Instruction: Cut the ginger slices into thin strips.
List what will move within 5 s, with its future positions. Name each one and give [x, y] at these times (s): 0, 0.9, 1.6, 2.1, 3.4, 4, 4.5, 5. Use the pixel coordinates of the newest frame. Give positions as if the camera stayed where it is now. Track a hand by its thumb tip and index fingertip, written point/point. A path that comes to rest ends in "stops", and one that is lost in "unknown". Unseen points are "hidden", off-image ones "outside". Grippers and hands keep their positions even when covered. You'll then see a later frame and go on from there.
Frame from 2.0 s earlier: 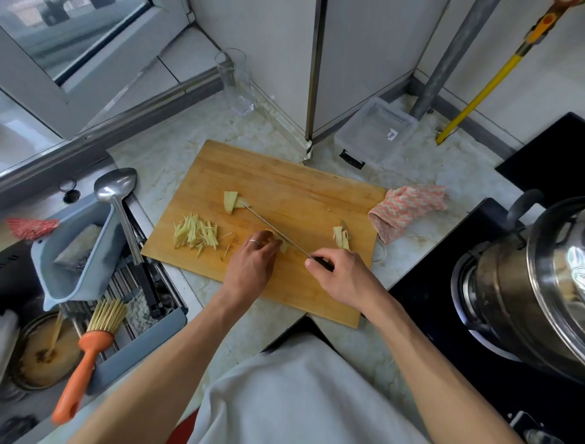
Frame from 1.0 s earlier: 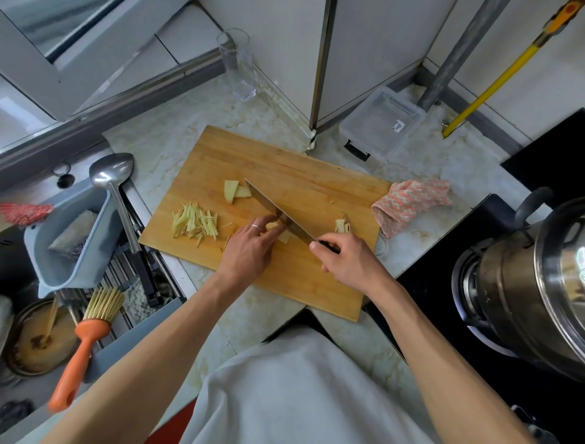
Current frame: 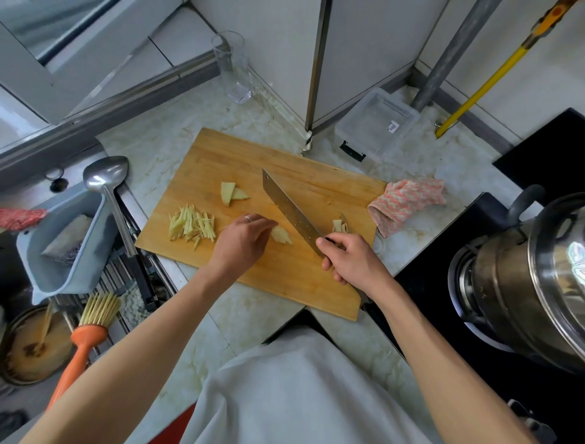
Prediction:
kitchen knife with black handle: [302, 222] [302, 224] [287, 222] [279, 225] [273, 241] stops
left hand: [266, 227]/[273, 220] [256, 257]/[273, 235] [274, 233]/[270, 232] [268, 236]/[264, 234] [273, 257]/[276, 250] stops
right hand: [318, 238]/[314, 249] [318, 239]/[315, 250] [309, 233]/[307, 243] [305, 239]/[303, 245] [299, 257]/[303, 259] [300, 255]/[304, 257] [295, 258]/[299, 256] [295, 259]/[302, 260]

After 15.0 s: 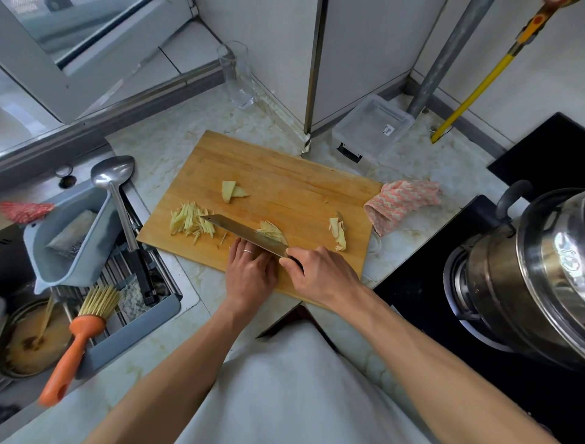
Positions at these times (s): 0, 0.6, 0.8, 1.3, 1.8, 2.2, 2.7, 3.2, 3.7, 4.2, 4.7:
kitchen knife with black handle: [260, 239] [258, 239] [258, 238] [259, 239] [260, 240] [263, 240] [263, 241] [262, 241] [265, 243] [264, 243] [280, 231]
right hand: [281, 257]/[289, 257] [280, 256]/[287, 255] [279, 254]/[286, 253] [279, 257]/[286, 256] [281, 257]/[288, 257] [282, 258]/[290, 258] [282, 257]/[290, 259] [284, 257]/[291, 261] [286, 258]/[294, 265] [285, 257]/[292, 265] [298, 243]/[314, 267]

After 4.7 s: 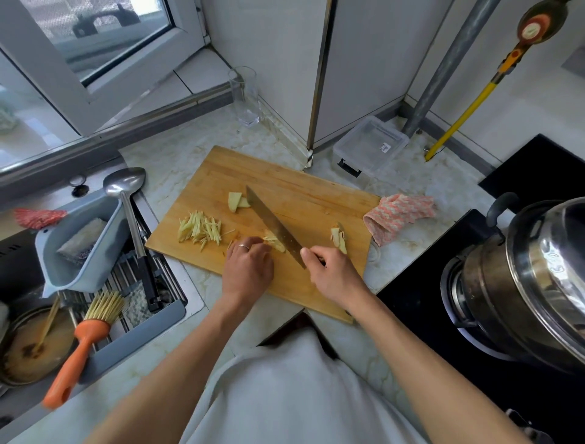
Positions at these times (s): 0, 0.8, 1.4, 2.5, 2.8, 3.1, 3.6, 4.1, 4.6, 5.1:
kitchen knife with black handle: [285, 237] [287, 237] [248, 226] [253, 221] [253, 221] [256, 220] [261, 217] [274, 211] [284, 211] [304, 222]
stack of thin ginger slices: [273, 242] [270, 247] [203, 221] [210, 226] [209, 226] [211, 224] [214, 225] hidden hidden hidden
broad ginger slice: [234, 200] [234, 200] [234, 200] [234, 200] [234, 200] [234, 200] [234, 200] [234, 200] [232, 195] [278, 229]
left hand: [266, 258]/[269, 247] [258, 245]/[270, 233] [207, 221]/[214, 216] [205, 221]/[208, 210] [191, 224]/[207, 209] [202, 228]/[209, 208] [208, 224]/[211, 211] [218, 202]/[226, 192] [224, 202]/[228, 191] [271, 221]/[268, 221]
right hand: [303, 249]/[317, 272] [300, 244]/[304, 269] [261, 230]/[271, 256] [269, 226]/[278, 251] [268, 227]/[277, 250] [272, 226]/[280, 250] [274, 221]/[285, 247] [287, 215]/[290, 237] [298, 218]/[299, 240] [317, 232]/[317, 253]

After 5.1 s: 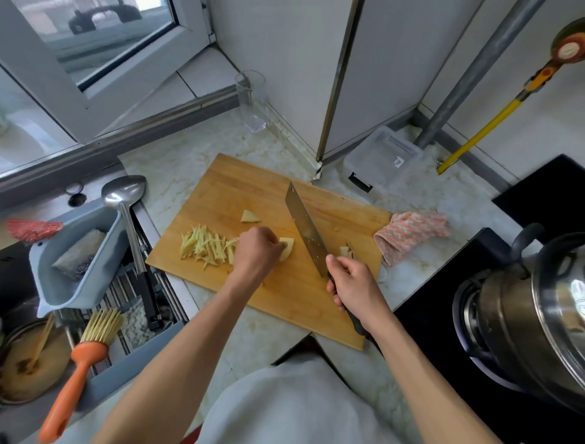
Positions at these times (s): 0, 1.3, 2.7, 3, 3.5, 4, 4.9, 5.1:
kitchen knife with black handle: [314, 245] [314, 253] [308, 253] [302, 255] [299, 257] [293, 259] [290, 263] [290, 264]
broad ginger slice: [285, 247] [287, 245] [296, 258] [292, 260] [287, 263] [287, 263] hidden hidden
left hand: [279, 238]/[274, 239] [283, 246]/[277, 245] [281, 260]/[288, 254] [275, 261]/[283, 257] [274, 270]/[281, 263] [275, 272]/[278, 266] [287, 281]/[284, 276] [286, 282]/[284, 277]
right hand: [328, 256]/[328, 279] [328, 265]/[326, 287] [329, 266]/[332, 283] [323, 270]/[323, 287] [322, 274]/[335, 298] [319, 276]/[322, 290] [313, 279]/[313, 274] [313, 282]/[313, 277]

